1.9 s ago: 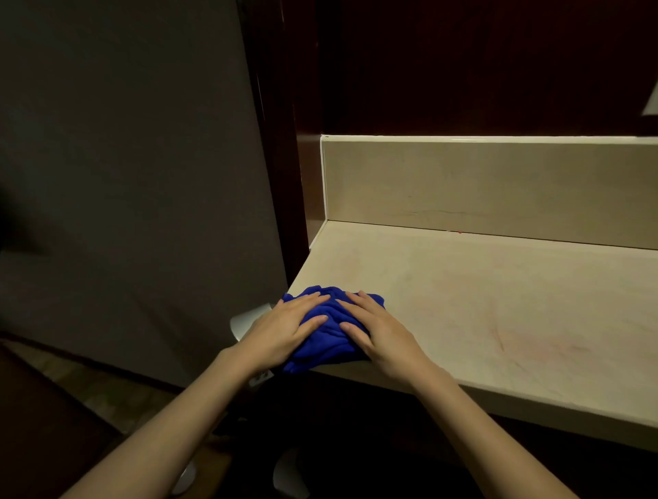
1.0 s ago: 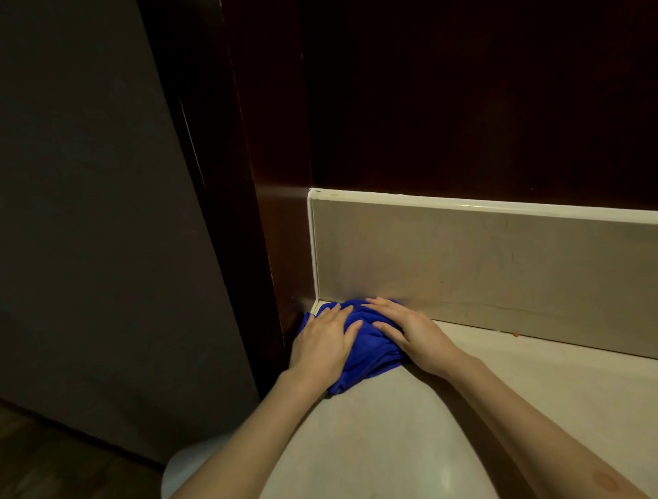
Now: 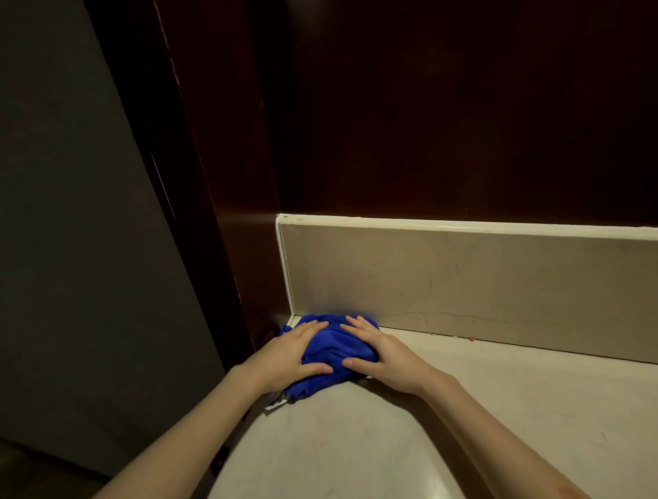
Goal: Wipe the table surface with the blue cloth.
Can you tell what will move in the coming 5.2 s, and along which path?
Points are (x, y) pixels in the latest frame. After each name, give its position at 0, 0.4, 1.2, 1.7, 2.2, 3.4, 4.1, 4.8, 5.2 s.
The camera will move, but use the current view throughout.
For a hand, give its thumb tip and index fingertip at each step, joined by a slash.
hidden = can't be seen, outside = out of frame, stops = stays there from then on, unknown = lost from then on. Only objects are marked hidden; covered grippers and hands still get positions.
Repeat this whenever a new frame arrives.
blue cloth: (329, 354) (332, 347) (418, 360) (532, 383) (524, 382) (327, 360) (433, 405) (559, 459) (491, 444)
left hand: (337, 366)/(330, 317) (339, 359)/(338, 314) (427, 373)/(422, 322) (544, 401)/(538, 344) (522, 401)/(524, 344) (326, 377)/(333, 326) (436, 428)/(431, 362) (556, 487)/(545, 401) (479, 469)/(482, 392)
right hand: (341, 360)/(339, 321) (348, 363)/(348, 318) (447, 375)/(438, 331) (572, 414)/(558, 361) (542, 415)/(541, 354) (339, 377)/(342, 332) (463, 428)/(452, 369) outside/(571, 421) (508, 468)/(499, 402)

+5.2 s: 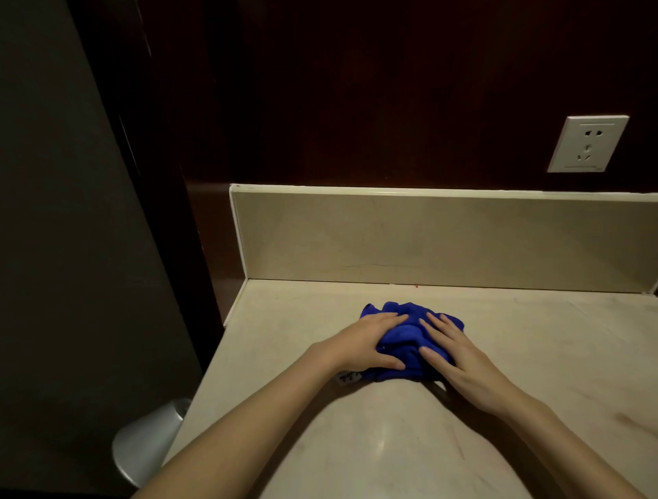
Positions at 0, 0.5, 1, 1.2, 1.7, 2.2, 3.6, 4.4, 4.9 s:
blue cloth: (407, 342) (273, 344) (255, 349) (267, 351) (377, 356) (467, 364) (203, 396) (334, 414) (505, 418)
left hand: (399, 360)/(402, 311) (269, 363)/(277, 312) (255, 369)/(260, 318) (269, 371)/(273, 319) (384, 376)/(380, 321) (469, 389)/(465, 329) (198, 427)/(214, 354) (343, 452)/(342, 371) (515, 452)/(503, 370)
right hand: (416, 349)/(412, 314) (274, 357)/(285, 311) (266, 363)/(274, 317) (286, 362)/(285, 317) (406, 369)/(394, 323) (497, 385)/(486, 336) (213, 424)/(222, 354) (370, 454)/(352, 379) (558, 465)/(529, 387)

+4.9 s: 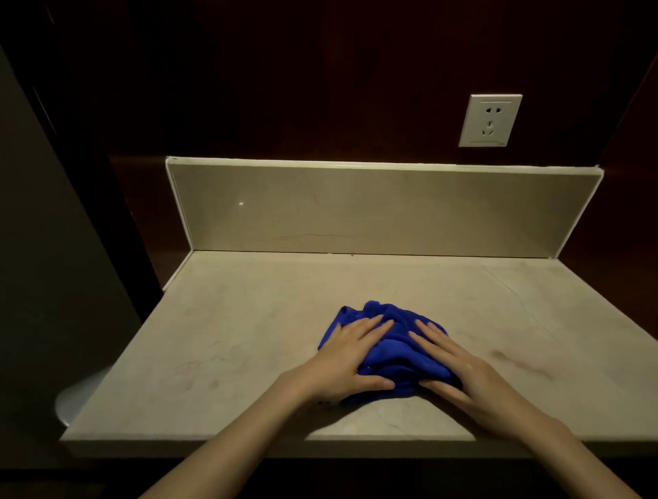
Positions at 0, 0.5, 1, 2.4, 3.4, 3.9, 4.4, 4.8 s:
blue cloth: (388, 352) (379, 353) (173, 370) (273, 385) (512, 376) (390, 328) (297, 279) (307, 265)
left hand: (394, 379)/(395, 316) (371, 385)/(380, 318) (168, 407)/(190, 332) (279, 433)/(286, 348) (511, 417)/(508, 339) (380, 354)/(385, 297) (297, 296)/(302, 254) (309, 278)/(310, 240)
right hand: (416, 382)/(407, 325) (384, 395)/(388, 333) (171, 407)/(194, 345) (292, 420)/(292, 353) (564, 420)/(543, 354) (406, 350)/(383, 304) (313, 288)/(303, 257) (323, 268)/(315, 243)

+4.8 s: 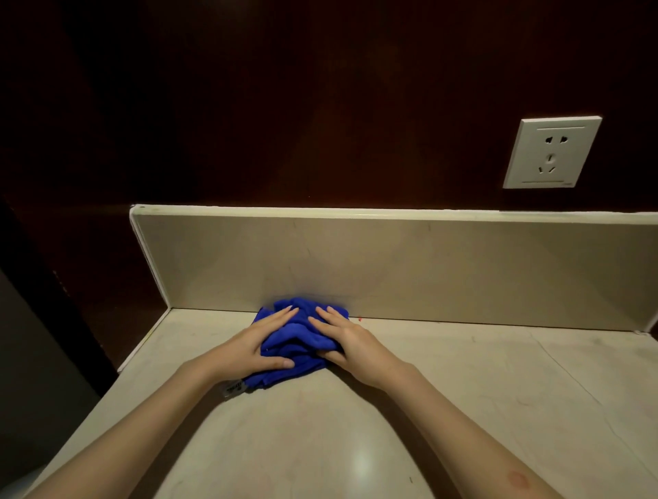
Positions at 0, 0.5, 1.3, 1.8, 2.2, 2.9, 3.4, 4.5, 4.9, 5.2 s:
blue cloth: (296, 342) (368, 345) (592, 359) (627, 361) outside (578, 430) (384, 404) (572, 399) (656, 397) (649, 399)
left hand: (297, 362)/(301, 307) (382, 368)/(379, 309) (621, 381)/(603, 320) (657, 388)/(629, 325) outside (590, 463)/(576, 375) (397, 439)/(399, 352) (611, 431)/(579, 349) outside/(656, 350) outside/(647, 356)
right hand: (316, 346)/(308, 310) (397, 350)/(385, 313) (650, 367)/(625, 324) outside outside (620, 452)/(596, 382) (399, 419)/(404, 354) (627, 411)/(588, 351) outside outside

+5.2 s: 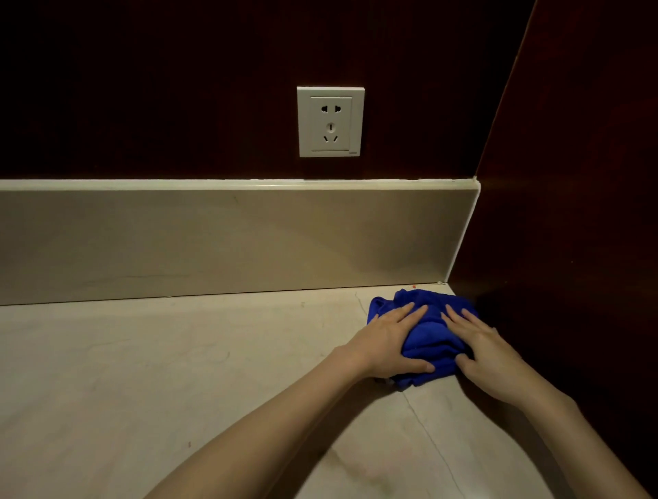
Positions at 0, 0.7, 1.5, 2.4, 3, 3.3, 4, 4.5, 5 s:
blue cloth: (423, 335) (240, 379) (179, 407) (465, 394) (441, 406) (366, 415) outside outside (357, 476)
left hand: (433, 365)/(426, 301) (228, 419)/(249, 337) (176, 454)/(197, 358) (479, 434)/(473, 350) (442, 445)/(441, 357) (359, 460)/(365, 364) outside/(106, 440) outside/(157, 439) outside/(364, 414)
right hand: (452, 350)/(438, 304) (250, 396)/(253, 331) (206, 426)/(201, 350) (482, 399)/(480, 343) (446, 416)/(451, 358) (366, 425)/(373, 364) outside/(114, 423) outside/(165, 422) (382, 472)/(377, 407)

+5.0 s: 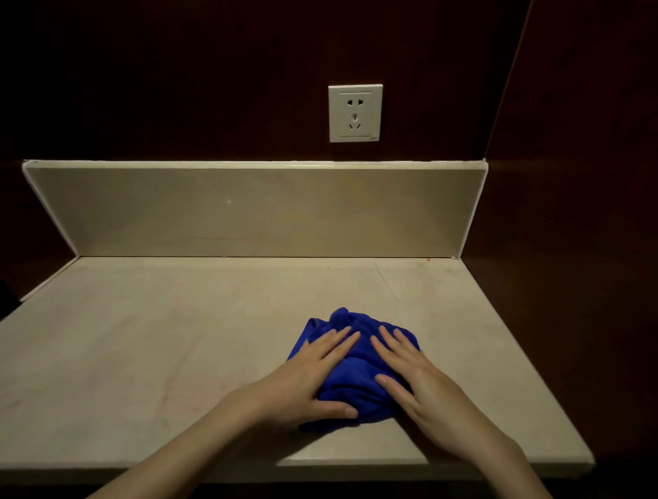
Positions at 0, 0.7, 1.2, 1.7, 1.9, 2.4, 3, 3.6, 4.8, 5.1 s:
blue cloth: (354, 369) (481, 386) (418, 395) (233, 409) (182, 415) (247, 413) (475, 414) (495, 411) (288, 333) (289, 324)
left hand: (361, 410)/(362, 330) (495, 427)/(493, 343) (413, 438)/(426, 352) (218, 467)/(245, 368) (170, 477)/(199, 376) (251, 477)/(264, 369) (492, 476)/(486, 371) (517, 467)/(515, 366) (298, 361)/(297, 286) (300, 357)/(302, 283)
right hand: (373, 369)/(372, 323) (503, 380)/(505, 340) (430, 396)/(436, 348) (214, 445)/(252, 358) (158, 443)/(195, 366) (256, 430)/(266, 368) (517, 440)/(497, 375) (509, 405)/(497, 382) (295, 318)/(296, 286) (296, 340)/(302, 286)

